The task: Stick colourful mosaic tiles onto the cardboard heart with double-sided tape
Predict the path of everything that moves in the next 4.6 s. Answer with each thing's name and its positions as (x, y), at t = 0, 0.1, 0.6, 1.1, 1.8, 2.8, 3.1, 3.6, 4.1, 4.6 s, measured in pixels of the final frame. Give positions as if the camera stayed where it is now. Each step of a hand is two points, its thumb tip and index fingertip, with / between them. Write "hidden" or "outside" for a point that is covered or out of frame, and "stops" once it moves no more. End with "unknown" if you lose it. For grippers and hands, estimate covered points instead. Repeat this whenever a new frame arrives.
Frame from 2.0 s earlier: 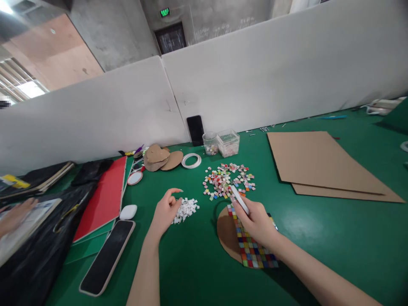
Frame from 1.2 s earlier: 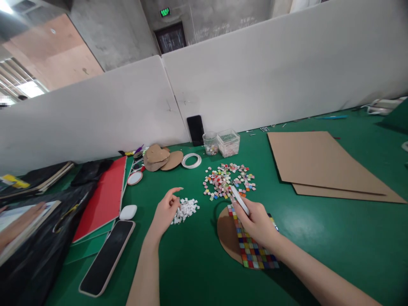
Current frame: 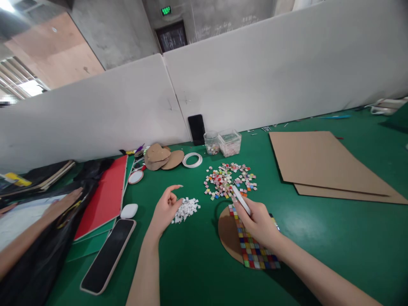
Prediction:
white double-sided tape roll: (242, 201) (241, 201) (241, 201) (241, 201) (240, 202) (245, 206) (232, 217) (224, 202) (233, 202) (230, 206)
left hand: (182, 197)/(181, 188) (181, 194)/(181, 189) (180, 194)/(181, 190) (184, 196)/(182, 191) (189, 194)/(191, 198) (215, 195)/(213, 187) (224, 210)/(230, 200) (214, 196)/(214, 188) (221, 202)/(221, 189) (204, 189)/(205, 189)
right hand: (235, 203)/(237, 213) (235, 203)/(236, 213) (235, 203)/(237, 213) (236, 203)/(238, 214) (233, 203)/(237, 216) (233, 205)/(238, 227) (227, 223)/(232, 249) (227, 211)/(226, 225) (226, 215)/(233, 228) (228, 213)/(231, 228)

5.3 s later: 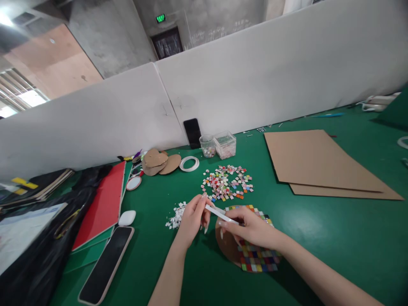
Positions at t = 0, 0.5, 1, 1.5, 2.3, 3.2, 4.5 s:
white double-sided tape roll: (221, 215) (222, 215) (223, 214) (223, 216) (224, 216) (225, 218) (229, 202)
left hand: (207, 196)/(211, 207) (208, 198)/(212, 208) (211, 199)/(212, 207) (212, 202)/(210, 205) (209, 193)/(203, 189) (214, 202)/(215, 195) (227, 221)/(229, 227)
right hand: (220, 223)/(228, 237) (220, 222)/(228, 237) (220, 223)/(231, 236) (220, 224)/(231, 238) (218, 224)/(226, 239) (224, 211)/(230, 232) (227, 203)/(230, 213)

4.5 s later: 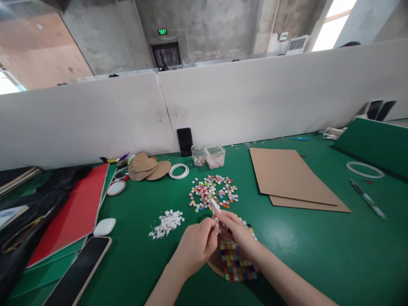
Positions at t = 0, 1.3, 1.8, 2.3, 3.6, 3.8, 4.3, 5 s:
white double-sided tape roll: (217, 211) (218, 214) (219, 217) (220, 227) (217, 224) (217, 224) (217, 222) (219, 218)
left hand: (214, 229)/(215, 236) (211, 223)/(212, 234) (214, 224)/(211, 235) (216, 222)/(211, 234) (216, 219)/(208, 230) (213, 217)/(208, 230) (214, 219)/(208, 230) (208, 213)/(211, 228)

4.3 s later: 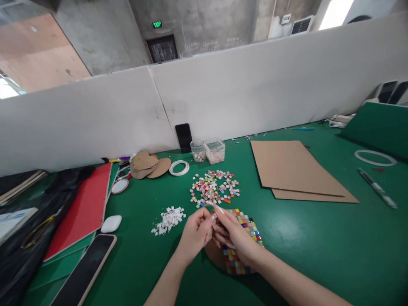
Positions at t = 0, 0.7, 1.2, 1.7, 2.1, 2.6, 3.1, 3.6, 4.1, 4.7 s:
white double-sided tape roll: (217, 218) (219, 214) (220, 209) (218, 210) (219, 208) (218, 209) (213, 223) (224, 212) (225, 210) (222, 211)
small pale mosaic tile: hidden (209, 210) (212, 217) (212, 217) (212, 216) (212, 220) (216, 208) (216, 204) (217, 207) (212, 209)
left hand: (214, 215)/(208, 225) (208, 209)/(211, 224) (213, 217)/(214, 228) (213, 218)/(212, 226) (213, 216)/(214, 226) (213, 219)/(214, 226) (202, 210)/(205, 218) (179, 211)/(176, 218) (173, 209)/(172, 210) (184, 201)/(184, 215)
right hand: (215, 208)/(215, 221) (215, 207)/(215, 218) (215, 212)/(216, 223) (213, 210)/(217, 223) (216, 208)/(218, 222) (214, 212)/(211, 218) (218, 202)/(224, 226) (217, 203)/(225, 218) (221, 201)/(221, 217) (217, 205)/(212, 215)

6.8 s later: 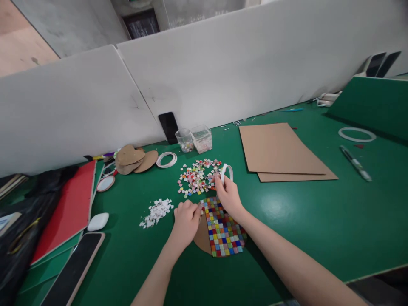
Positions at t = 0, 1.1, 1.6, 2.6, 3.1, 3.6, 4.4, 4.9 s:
white double-sided tape roll: (227, 175) (229, 175) (229, 175) (229, 176) (229, 176) (229, 176) (229, 175) (244, 166)
small pale mosaic tile: (202, 212) (204, 220) hidden hidden hidden hidden hidden (206, 229)
left hand: (199, 205)/(198, 220) (201, 214)/(201, 225) (202, 217)/(203, 225) (202, 220)/(201, 234) (202, 222)/(204, 233) (202, 223)/(204, 234) (200, 227)/(204, 231) (187, 209)/(189, 218)
right hand: (216, 176)/(213, 185) (216, 176)/(212, 184) (216, 177)/(212, 184) (216, 176)/(212, 184) (216, 176)/(212, 184) (216, 176)/(211, 184) (217, 175)/(213, 183) (227, 166)/(226, 169)

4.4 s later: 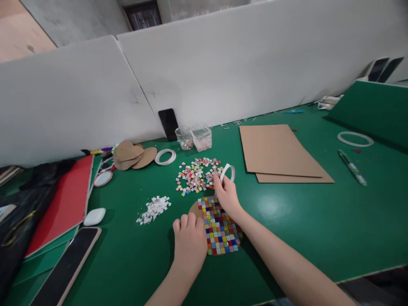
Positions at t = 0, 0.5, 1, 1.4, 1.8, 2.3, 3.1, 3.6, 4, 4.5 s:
white double-sided tape roll: (228, 175) (242, 167) (233, 167) (237, 166) (240, 165) (230, 169) (234, 167) (226, 173) (228, 172) (225, 175)
left hand: (197, 225)/(200, 230) (185, 207)/(186, 216) (190, 178)/(190, 191) (189, 182)/(188, 185) (189, 179)/(189, 179) (188, 179)/(189, 182) stops
right hand: (216, 175)/(211, 182) (226, 165)/(225, 168) (224, 167)/(222, 171) (225, 167)/(221, 173) (226, 166)/(219, 169) (220, 171)/(215, 172) (224, 169)/(220, 168) (218, 177)/(213, 175) (218, 176)/(214, 176) (216, 182)/(217, 185)

